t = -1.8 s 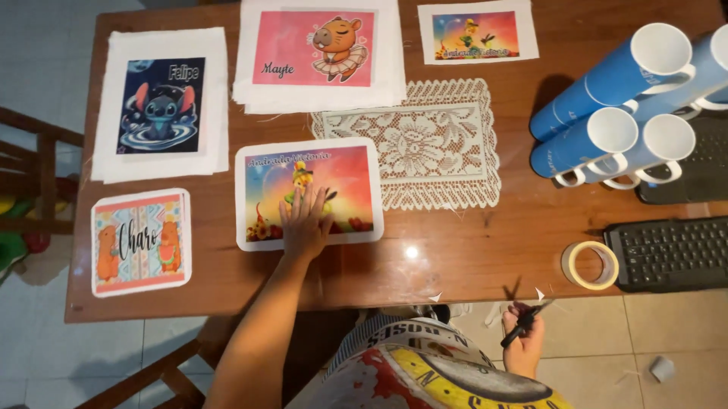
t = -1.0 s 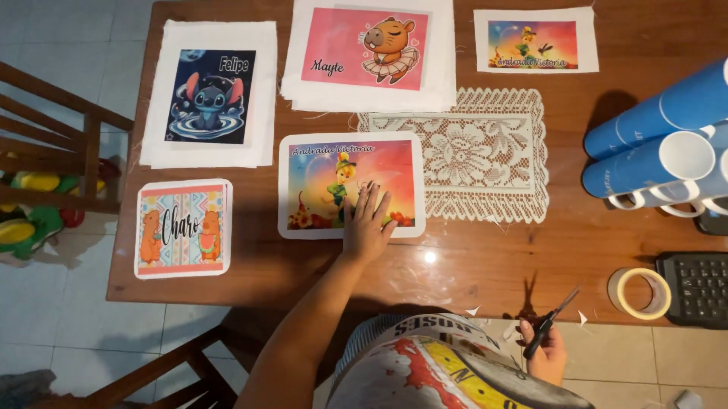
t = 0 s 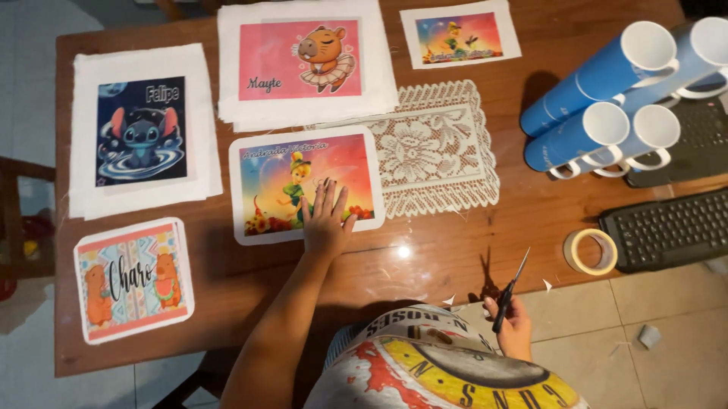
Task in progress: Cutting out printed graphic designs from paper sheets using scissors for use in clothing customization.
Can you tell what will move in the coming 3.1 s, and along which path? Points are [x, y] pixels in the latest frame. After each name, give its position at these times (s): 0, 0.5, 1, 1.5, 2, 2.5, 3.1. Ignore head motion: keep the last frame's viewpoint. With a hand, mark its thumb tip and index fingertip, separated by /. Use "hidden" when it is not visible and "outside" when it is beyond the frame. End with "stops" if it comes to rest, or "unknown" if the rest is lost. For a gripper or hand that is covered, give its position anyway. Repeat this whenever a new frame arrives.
black-handled scissors: [508, 291] [523, 282] [572, 318] [559, 315] [552, 311] [553, 314] [554, 322]
pink Mayte capybara print: [300, 60] [300, 60] [300, 60] [300, 60] [298, 60] [297, 59] [318, 53]
left hand: [356, 215]/[346, 187] [473, 231]/[468, 198] [373, 134]/[383, 120] [364, 109]/[362, 100] [373, 105]/[369, 99] [373, 103]/[373, 99] [364, 81]/[363, 81]
right hand: [488, 300]/[493, 302] [494, 285]/[499, 271] [535, 313]/[538, 309] [525, 311]/[527, 309] [521, 310]/[521, 308] [521, 311]/[520, 309] [526, 319]/[527, 315]

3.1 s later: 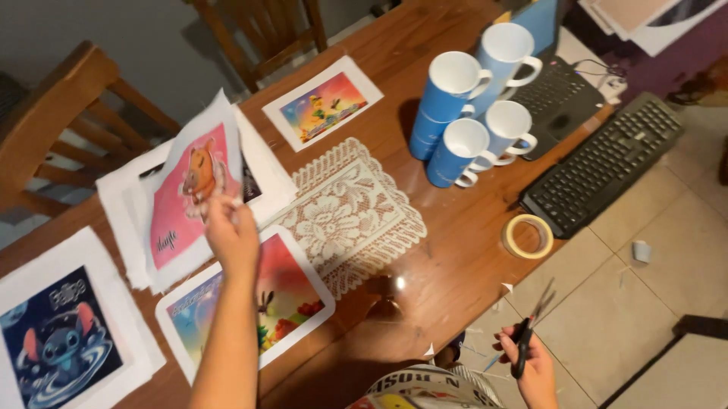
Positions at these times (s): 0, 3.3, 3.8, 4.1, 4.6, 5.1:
large Tinker Bell print with rounded corners: [250, 304] [250, 304] [255, 312] [244, 308] [238, 312] [233, 310]
black-handled scissors: [529, 327] [609, 232] [476, 275] [418, 285] [428, 268] [439, 286]
pink Mayte capybara print: [196, 195] [363, 309] [404, 286] [407, 288] [404, 281] [388, 289]
left hand: [242, 210]/[240, 210] [445, 253]/[413, 246] [315, 304]/[288, 301] [277, 302]/[248, 295] [273, 315]/[243, 310] [355, 356]/[318, 344]
right hand: [504, 337]/[505, 331] [590, 251]/[584, 250] [488, 281]/[473, 255] [445, 290]/[428, 274] [453, 279]/[439, 252] [457, 296]/[451, 280]

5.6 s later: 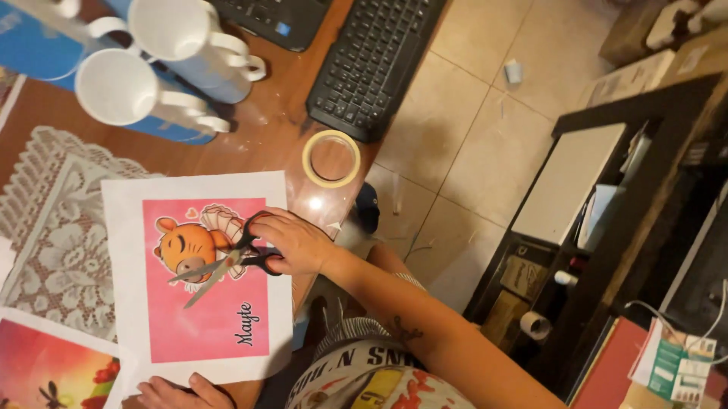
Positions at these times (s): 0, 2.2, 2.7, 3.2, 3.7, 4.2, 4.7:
black-handled scissors: [231, 260] hidden hidden [247, 278] [260, 256] [263, 255] [266, 253]
navy blue clog: hidden [403, 197] [371, 209] [380, 217] stops
right hand: [271, 262]/[250, 233] [410, 220]/[410, 209] [386, 209]/[388, 208] [420, 281]/[419, 279] [486, 303]/[484, 307] [469, 335]/[463, 335] [433, 361]/[429, 354]

